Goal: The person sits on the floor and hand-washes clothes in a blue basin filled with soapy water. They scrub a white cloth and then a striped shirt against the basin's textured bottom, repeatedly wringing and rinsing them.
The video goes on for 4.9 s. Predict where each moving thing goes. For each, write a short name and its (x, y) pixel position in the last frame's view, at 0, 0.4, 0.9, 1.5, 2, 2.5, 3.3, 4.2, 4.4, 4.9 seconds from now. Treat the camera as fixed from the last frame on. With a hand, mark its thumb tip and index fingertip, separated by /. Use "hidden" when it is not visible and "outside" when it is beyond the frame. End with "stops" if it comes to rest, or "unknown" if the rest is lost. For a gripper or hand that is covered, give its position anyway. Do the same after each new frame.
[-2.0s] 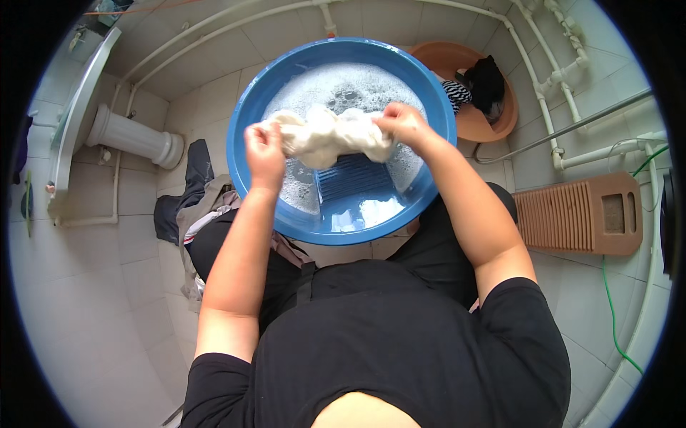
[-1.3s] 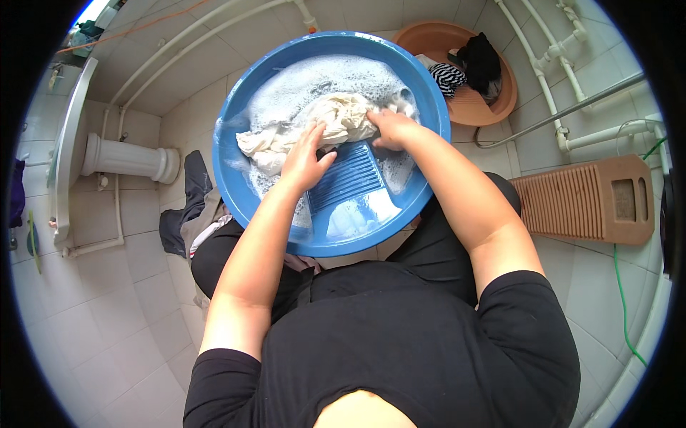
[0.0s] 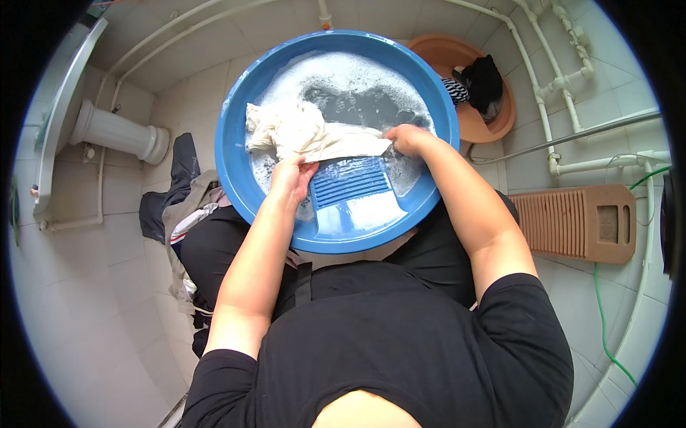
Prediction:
white cloth garment: (304, 134) (306, 138) (287, 132) (298, 139) (307, 134) (299, 131) (299, 131) (298, 135) (305, 130) (285, 126)
left hand: (299, 153)/(309, 147) (313, 146)/(331, 149) (313, 136)/(330, 145) (320, 141)/(333, 137) (303, 130)/(314, 126) (309, 130)/(314, 124) (303, 125)/(319, 121) (319, 132)/(334, 131) (311, 131)/(327, 128) (307, 131)/(329, 127)
right hand: (392, 145)/(387, 143) (365, 140)/(378, 135) (291, 192)/(303, 188) (335, 132)/(338, 145) (389, 96)/(383, 105) (378, 102)/(361, 111) (340, 123)/(348, 117) (346, 108)/(348, 123) (370, 110)/(384, 116) (312, 162)/(315, 146)

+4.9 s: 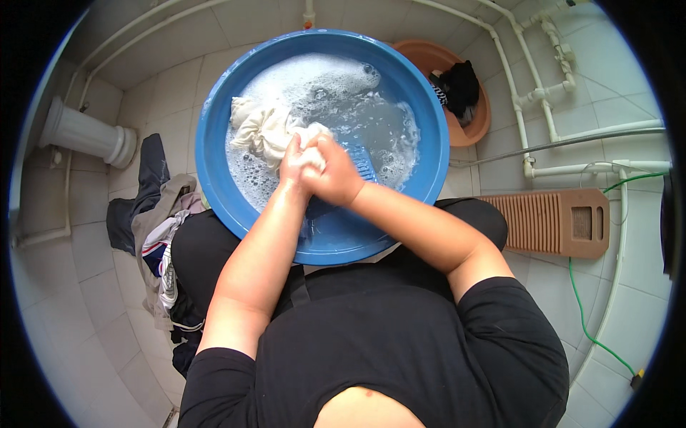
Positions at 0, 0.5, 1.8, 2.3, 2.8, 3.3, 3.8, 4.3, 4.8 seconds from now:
white cloth garment: (274, 129) (276, 131) (297, 127) (306, 127) (316, 136) (334, 138) (317, 133) (303, 133) (301, 127)
left hand: (295, 135)/(318, 131) (292, 148)/(311, 150) (310, 158)/(296, 143) (316, 165)/(313, 147) (303, 128)/(310, 127) (295, 157)/(303, 147) (298, 130)/(297, 123) (287, 122)/(314, 125) (295, 129)/(318, 130)
right hand: (305, 169)/(307, 151) (290, 181)/(296, 181) (365, 132)/(360, 122) (357, 138)/(357, 137) (348, 141)/(343, 133) (372, 114)/(360, 121) (348, 126)/(360, 121) (281, 195)/(289, 180) (299, 135)/(314, 139)

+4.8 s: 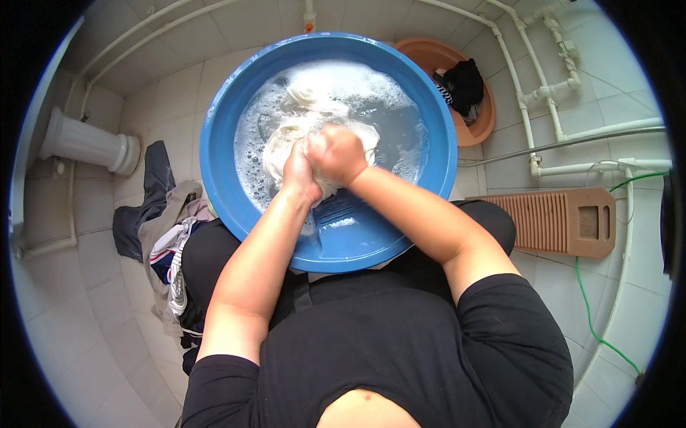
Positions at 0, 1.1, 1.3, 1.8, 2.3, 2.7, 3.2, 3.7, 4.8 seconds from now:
white cloth garment: (309, 134) (302, 132) (313, 139) (328, 144) (314, 142) (311, 142) (318, 153) (341, 155) (333, 174)
left hand: (303, 136)/(326, 136) (310, 135)/(326, 134) (306, 137)/(325, 137) (296, 138)/(298, 135) (298, 132)/(316, 126) (303, 143)/(320, 146) (370, 192)/(361, 204) (320, 159)/(310, 139) (306, 135)/(323, 136)
right hand: (308, 142)/(322, 146) (319, 139)/(327, 138) (300, 174)/(313, 170) (366, 139)/(382, 135) (283, 207)/(292, 191) (297, 170)/(305, 172) (331, 110)/(338, 89) (380, 89)/(379, 90) (308, 121)/(317, 131)

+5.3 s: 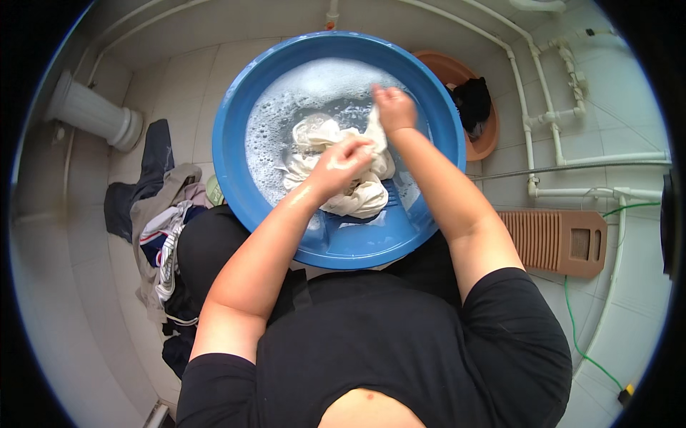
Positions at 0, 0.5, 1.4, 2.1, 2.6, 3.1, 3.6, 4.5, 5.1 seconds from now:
white cloth garment: (343, 166) (343, 166) (342, 158) (344, 166) (343, 149) (334, 161) (345, 161) (343, 156) (367, 157)
left hand: (366, 151)/(369, 144) (319, 133)/(314, 132) (310, 117)/(318, 113) (301, 121)/(314, 124) (313, 123)/(302, 119) (304, 121)/(325, 116) (320, 141)/(311, 135) (290, 148)/(284, 150) (312, 154)/(303, 133)
right hand: (374, 87)/(380, 103) (357, 130)/(361, 130) (290, 198)/(286, 178) (340, 103)/(348, 102) (349, 114)/(355, 100) (307, 122)/(318, 105) (369, 158)/(373, 146) (390, 148)/(386, 136) (433, 111)/(428, 108)

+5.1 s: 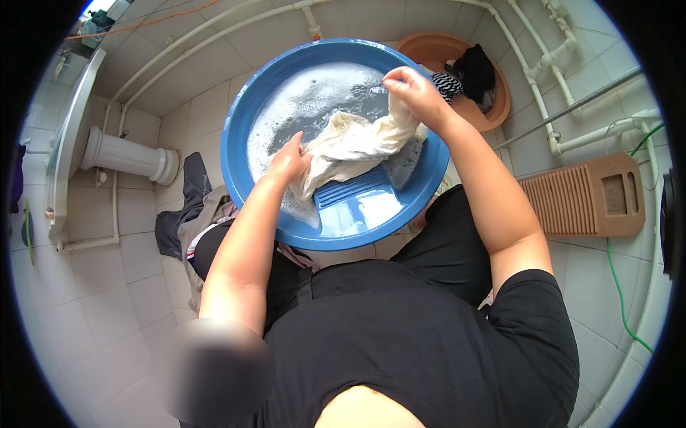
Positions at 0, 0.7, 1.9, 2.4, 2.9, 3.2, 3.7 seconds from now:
white cloth garment: (352, 146) (346, 154) (336, 151) (326, 147) (325, 151) (331, 155) (340, 155)
left hand: (311, 155)/(302, 139) (304, 143)/(292, 144) (289, 136)/(306, 133) (286, 129)/(299, 128) (305, 131)/(321, 127) (296, 138)/(314, 133) (297, 137)/(300, 131)
right hand: (385, 85)/(385, 84) (382, 145)/(383, 129) (353, 115)/(367, 107) (275, 183)/(285, 172) (308, 120)/(315, 128) (296, 132)/(305, 138) (362, 121)/(381, 116)

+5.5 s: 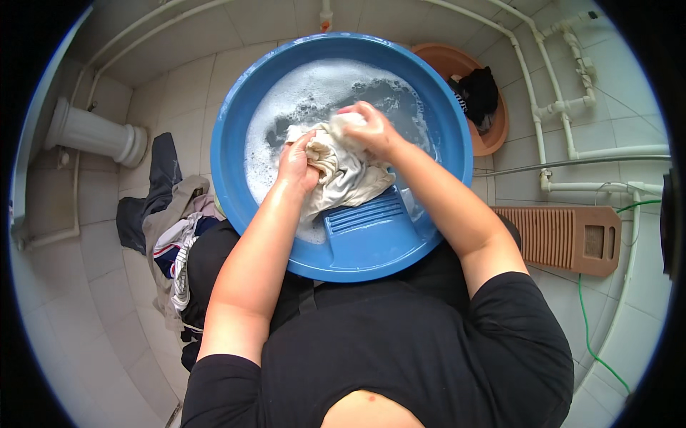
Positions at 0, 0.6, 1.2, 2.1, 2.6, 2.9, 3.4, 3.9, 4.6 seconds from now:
white cloth garment: (343, 166) (342, 167) (339, 159) (337, 177) (340, 165) (328, 173) (333, 170) (345, 152) (335, 149)
left hand: (301, 130)/(314, 131) (303, 136)/(321, 140) (294, 136)/(297, 131) (306, 137)/(333, 140) (298, 137)/(303, 133) (295, 128)/(316, 133) (308, 136)/(322, 143) (305, 136)/(303, 128) (297, 137)/(275, 124)
right hand: (345, 132)/(341, 117) (306, 158)/(314, 161) (365, 134)/(375, 125) (318, 144)/(322, 144) (354, 136)/(367, 122) (305, 175)/(304, 159) (300, 180)/(308, 180) (396, 116)/(402, 116) (383, 140)/(396, 134)

